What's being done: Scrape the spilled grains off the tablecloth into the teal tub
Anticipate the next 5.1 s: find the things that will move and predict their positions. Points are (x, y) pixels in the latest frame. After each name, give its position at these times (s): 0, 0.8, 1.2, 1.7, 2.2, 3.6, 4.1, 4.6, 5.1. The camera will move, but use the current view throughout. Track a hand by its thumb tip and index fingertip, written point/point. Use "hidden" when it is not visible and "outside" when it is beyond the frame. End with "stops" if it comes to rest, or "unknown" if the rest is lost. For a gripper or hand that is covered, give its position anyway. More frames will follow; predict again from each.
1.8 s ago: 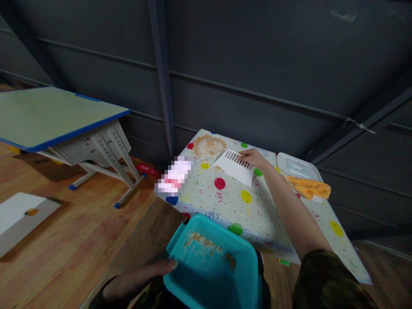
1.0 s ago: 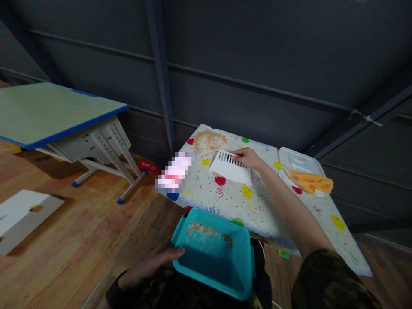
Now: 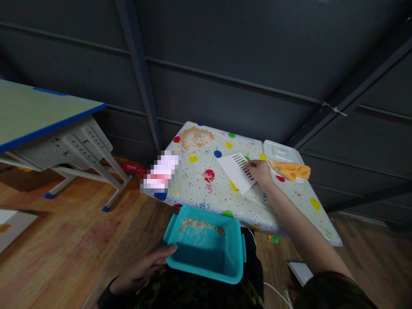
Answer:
white slotted plastic scraper: (238, 172) (214, 173) (229, 163) (225, 175) (214, 177) (216, 164) (201, 173) (209, 190) (239, 172)
left hand: (162, 265)/(175, 252) (170, 246)/(179, 255) (173, 244)/(184, 253) (173, 245)/(185, 252) (171, 245)/(182, 250) (171, 242)/(180, 251) (171, 242)/(179, 248) (171, 242)/(181, 248) (171, 245)/(181, 252)
right hand: (246, 163)/(245, 165) (219, 162)/(218, 161) (233, 152)/(231, 152) (235, 165)/(233, 166) (222, 165)/(220, 165) (220, 152)/(216, 149) (215, 168)/(208, 165) (231, 190)/(220, 190) (256, 174)/(250, 169)

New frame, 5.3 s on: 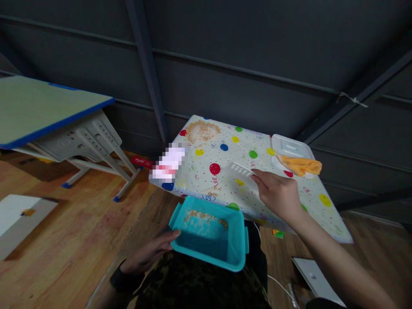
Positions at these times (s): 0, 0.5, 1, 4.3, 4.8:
white slotted plastic scraper: (241, 173) (218, 185) (212, 202) (207, 138) (208, 136)
right hand: (256, 177)/(252, 171) (241, 196)/(231, 189) (242, 214)/(228, 203) (223, 132)/(217, 131) (225, 131)/(219, 130)

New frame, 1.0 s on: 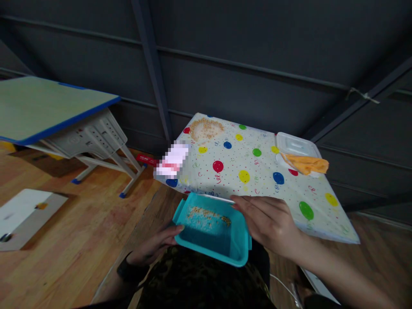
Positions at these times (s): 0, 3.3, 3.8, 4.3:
white slotted plastic scraper: (216, 197) (211, 135) (212, 134) (216, 139)
right hand: (246, 210)/(231, 199) (227, 129)/(221, 129) (229, 128)/(223, 127) (234, 133)/(224, 134)

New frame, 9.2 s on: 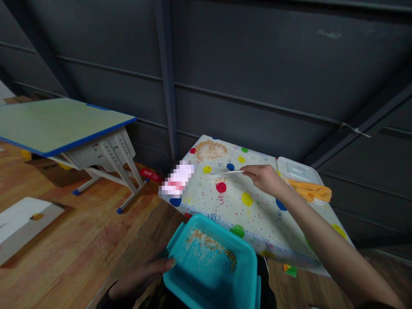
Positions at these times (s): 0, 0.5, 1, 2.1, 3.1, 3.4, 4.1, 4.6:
white slotted plastic scraper: (227, 173) (248, 174) (227, 171) (221, 181) (239, 178) (238, 191) (246, 200) (258, 195)
right hand: (247, 172)/(240, 171) (260, 177)/(258, 176) (233, 171)/(232, 171) (240, 183)/(228, 182) (258, 180)/(248, 172) (262, 198)/(248, 191) (276, 208)/(260, 202) (266, 186)/(261, 179)

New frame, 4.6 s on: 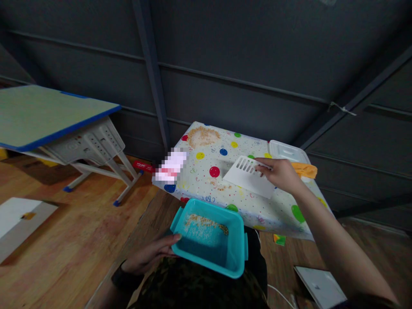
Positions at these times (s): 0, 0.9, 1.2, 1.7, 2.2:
white slotted plastic scraper: (250, 176) (239, 183) (238, 191) (241, 175) (232, 172)
right hand: (258, 166)/(252, 161) (240, 172)/(234, 168) (239, 180)/(233, 175) (248, 164)/(244, 158) (235, 163)/(231, 159)

